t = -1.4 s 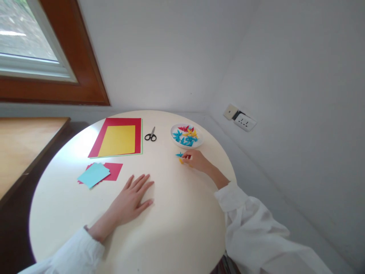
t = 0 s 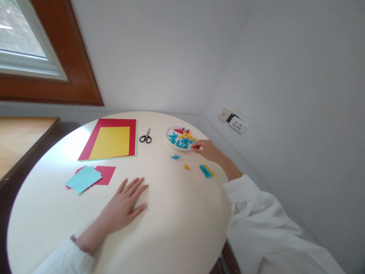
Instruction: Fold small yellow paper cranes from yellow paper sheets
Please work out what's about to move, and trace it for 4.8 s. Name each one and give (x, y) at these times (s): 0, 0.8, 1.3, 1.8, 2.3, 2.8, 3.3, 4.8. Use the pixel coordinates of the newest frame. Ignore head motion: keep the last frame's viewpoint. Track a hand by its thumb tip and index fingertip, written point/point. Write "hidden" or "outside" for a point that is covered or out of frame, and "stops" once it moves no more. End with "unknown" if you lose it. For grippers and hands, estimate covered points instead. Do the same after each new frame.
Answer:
small blue paper crane: (176, 158) (176, 157) (180, 135) hidden hidden hidden hidden hidden
small yellow paper crane: (187, 167) (187, 167) (187, 167) (187, 167) (186, 166) (190, 135) (181, 131) hidden
right hand: (193, 148)/(191, 148) (179, 156)/(178, 156) (181, 132)/(182, 130) (195, 144)/(193, 144) (188, 168)/(186, 169) (193, 137)/(191, 138) (181, 127)/(182, 125) (174, 198)/(169, 188)

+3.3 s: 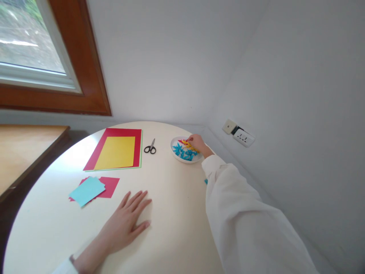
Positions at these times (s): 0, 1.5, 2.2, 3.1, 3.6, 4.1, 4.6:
yellow paper sheet: (117, 152) (117, 152) (115, 151) (118, 152) (155, 216) (156, 221) (156, 220)
right hand: (186, 139)/(186, 137) (178, 215)/(173, 203) (178, 215)/(172, 204) (179, 216)/(173, 203) (184, 212)/(179, 197) (192, 225)/(184, 223) (189, 228)/(185, 224)

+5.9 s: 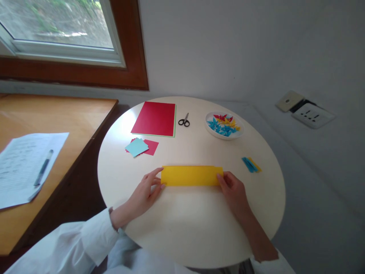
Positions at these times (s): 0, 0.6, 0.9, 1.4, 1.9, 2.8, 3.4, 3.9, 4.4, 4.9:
yellow paper sheet: (192, 176) (192, 180) (192, 180) (191, 180) (192, 180) (191, 181) stops
left hand: (161, 185)/(163, 169) (168, 192)/(176, 187) (184, 206)/(189, 189) (186, 210)/(191, 189) stops
right hand: (217, 175)/(218, 180) (216, 176)/(217, 179) (216, 175)/(217, 178) (214, 174)/(216, 175) (214, 173)/(216, 175) (214, 174)/(213, 174) stops

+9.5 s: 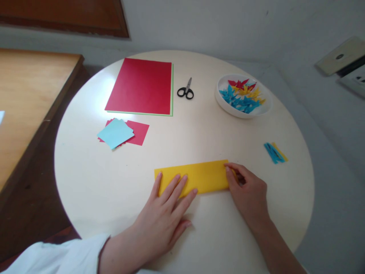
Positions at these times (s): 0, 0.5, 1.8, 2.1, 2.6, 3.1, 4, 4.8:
left hand: (189, 219)/(197, 192) (189, 218)/(197, 192) (189, 217)/(196, 191) (188, 217)/(197, 191) (188, 217)/(197, 192) (188, 217)/(196, 191) (202, 209)/(196, 179) (217, 208)/(201, 175)

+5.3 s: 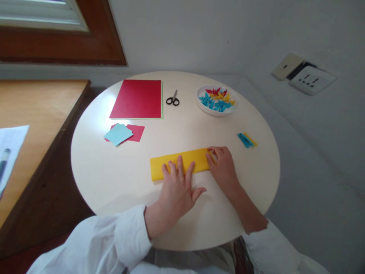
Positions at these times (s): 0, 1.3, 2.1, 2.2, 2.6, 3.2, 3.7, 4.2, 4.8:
left hand: (204, 188)/(193, 162) (202, 189)/(200, 166) (201, 189)/(200, 166) (200, 190)/(200, 166) (199, 191)/(196, 168) (195, 196)/(188, 172) (193, 202)/(186, 172) (190, 201)/(185, 172) (185, 199)/(185, 174)
right hand: (209, 153)/(206, 150) (211, 181)/(203, 170) (209, 183)/(205, 168) (208, 184)/(203, 170) stops

